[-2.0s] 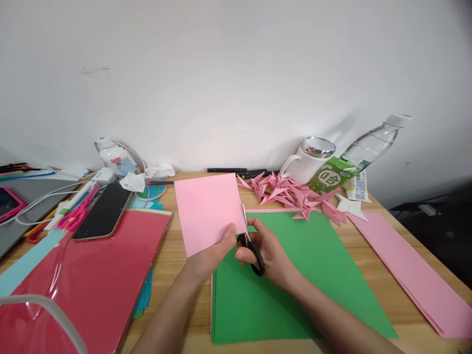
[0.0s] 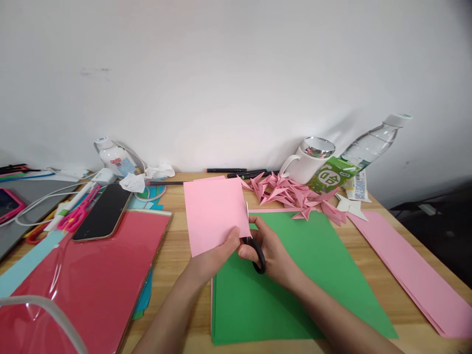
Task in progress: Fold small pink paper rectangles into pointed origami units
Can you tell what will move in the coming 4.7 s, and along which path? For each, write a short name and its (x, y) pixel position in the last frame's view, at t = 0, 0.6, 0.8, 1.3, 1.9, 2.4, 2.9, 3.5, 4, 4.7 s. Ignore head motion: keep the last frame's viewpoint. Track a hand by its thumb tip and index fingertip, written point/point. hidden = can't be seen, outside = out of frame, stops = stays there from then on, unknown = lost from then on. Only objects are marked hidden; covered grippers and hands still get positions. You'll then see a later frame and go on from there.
black-handled scissors: (252, 243) (253, 241) (253, 241) (253, 241) (253, 241) (259, 228) (261, 210) (253, 214) (251, 212) (249, 210)
small pink paper square: (217, 215) (218, 217) (218, 217) (219, 217) (219, 217) (217, 214) (217, 207) (217, 206) (236, 219) (249, 220)
left hand: (236, 228)/(234, 223) (237, 229)/(230, 217) (237, 228)/(230, 218) (233, 231)/(227, 222) (238, 233)/(235, 235) (241, 227)/(243, 230) (241, 225)/(238, 231) (239, 222)/(238, 230) (234, 218)/(231, 225) (232, 239)/(252, 217)
right hand: (239, 250)/(243, 229) (241, 248)/(245, 227) (240, 250)/(244, 228) (240, 249)/(245, 228) (236, 248)/(245, 229) (246, 229)/(253, 221) (253, 220)/(258, 200) (257, 213)/(256, 204) (250, 219)/(250, 212) (264, 207)/(257, 204)

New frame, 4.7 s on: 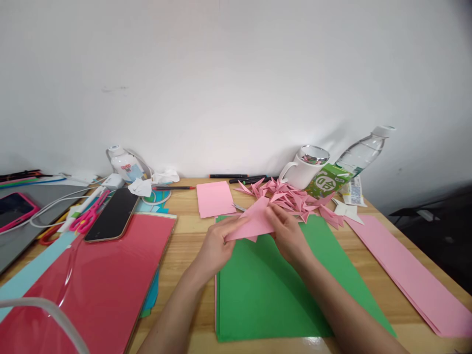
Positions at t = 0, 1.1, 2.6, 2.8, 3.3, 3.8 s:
small pink paper square: (251, 221) (235, 217) (240, 225) (241, 228) stops
left hand: (235, 240)/(254, 218) (232, 214)/(229, 208) (238, 223)/(217, 196) (240, 224)/(231, 212) (240, 223)/(235, 218) (239, 222)/(237, 218)
right hand: (265, 209)/(258, 207) (242, 236)/(245, 228) (251, 225)/(254, 227) (252, 224)/(259, 221) (252, 224)/(257, 222) (250, 226)/(253, 223)

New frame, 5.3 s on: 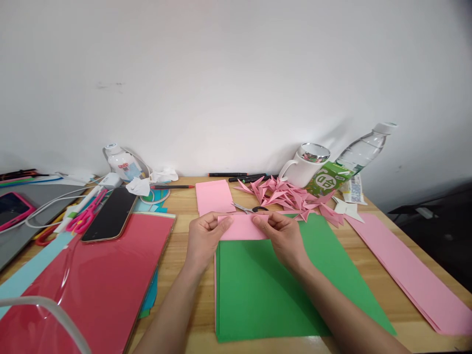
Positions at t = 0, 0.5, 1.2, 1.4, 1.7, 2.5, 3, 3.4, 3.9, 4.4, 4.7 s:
small pink paper square: (243, 227) (242, 227) (243, 227) (243, 227) (243, 227) (248, 253) (248, 255) (247, 257) (246, 256) (256, 255) (253, 255)
left hand: (236, 220)/(235, 214) (237, 220)/(235, 214) (235, 218)/(236, 216) (236, 219)/(236, 216) (236, 219)/(235, 216) (232, 245)/(236, 250) (231, 246)/(237, 251) (236, 253)/(236, 260) (242, 260)/(242, 260) (251, 265)/(246, 259) (246, 271)/(240, 261)
right hand: (254, 219)/(251, 219) (254, 218)/(251, 219) (254, 218)/(251, 219) (254, 218)/(251, 219) (254, 218)/(251, 219) (260, 242)/(259, 248) (260, 244)/(252, 244) (256, 254)/(254, 259) (254, 261)/(254, 267) (279, 265)/(278, 274) (277, 264)/(276, 270)

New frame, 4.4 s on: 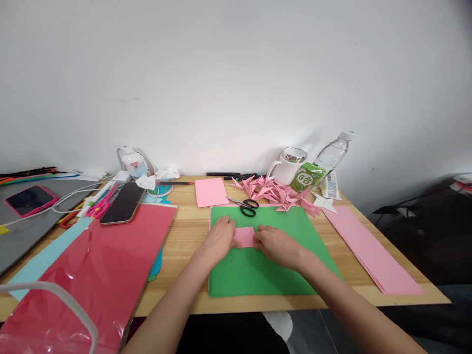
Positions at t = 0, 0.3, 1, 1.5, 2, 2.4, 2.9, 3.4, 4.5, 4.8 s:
small pink paper square: (243, 237) (241, 237) (236, 237) (240, 251) (238, 227) (237, 227) (231, 221) (232, 224) (231, 235) (231, 235)
left hand: (239, 245)/(235, 240) (235, 249)/(230, 241) (219, 248)/(222, 230) (219, 235)/(226, 240) (220, 214)/(226, 206) (240, 231)/(237, 225) (227, 217)/(225, 226) (217, 224)/(232, 221) (236, 226)/(235, 231) (237, 225)/(231, 232)
right hand: (262, 244)/(261, 251) (260, 244)/(260, 249) (260, 243)/(261, 248) (244, 227)/(243, 232) (232, 227)/(226, 216) (232, 221)/(232, 219) (239, 215)/(234, 220) (243, 209)/(240, 214) (235, 221)/(234, 215) (236, 220)/(236, 215)

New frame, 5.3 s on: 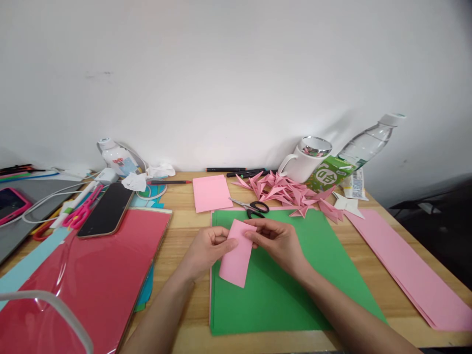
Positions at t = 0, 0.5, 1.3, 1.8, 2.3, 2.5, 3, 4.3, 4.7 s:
small pink paper square: (237, 254) (238, 254) (238, 253) (238, 253) (238, 253) (238, 254) (238, 255) (234, 238) (236, 234)
left hand: (244, 243)/(237, 247) (245, 245)/(238, 246) (245, 244)/(238, 244) (245, 245)/(238, 245) (245, 244)/(238, 245) (246, 249)/(241, 244) (246, 249)/(240, 245) (226, 224)/(237, 224) (231, 228)/(234, 224)
right hand: (245, 234)/(243, 226) (246, 234)/(246, 226) (247, 234)/(246, 224) (247, 233)/(247, 224) (247, 235)/(249, 227) (246, 236)/(249, 228) (246, 233)/(248, 228) (250, 229)/(254, 233) (250, 228)/(254, 227)

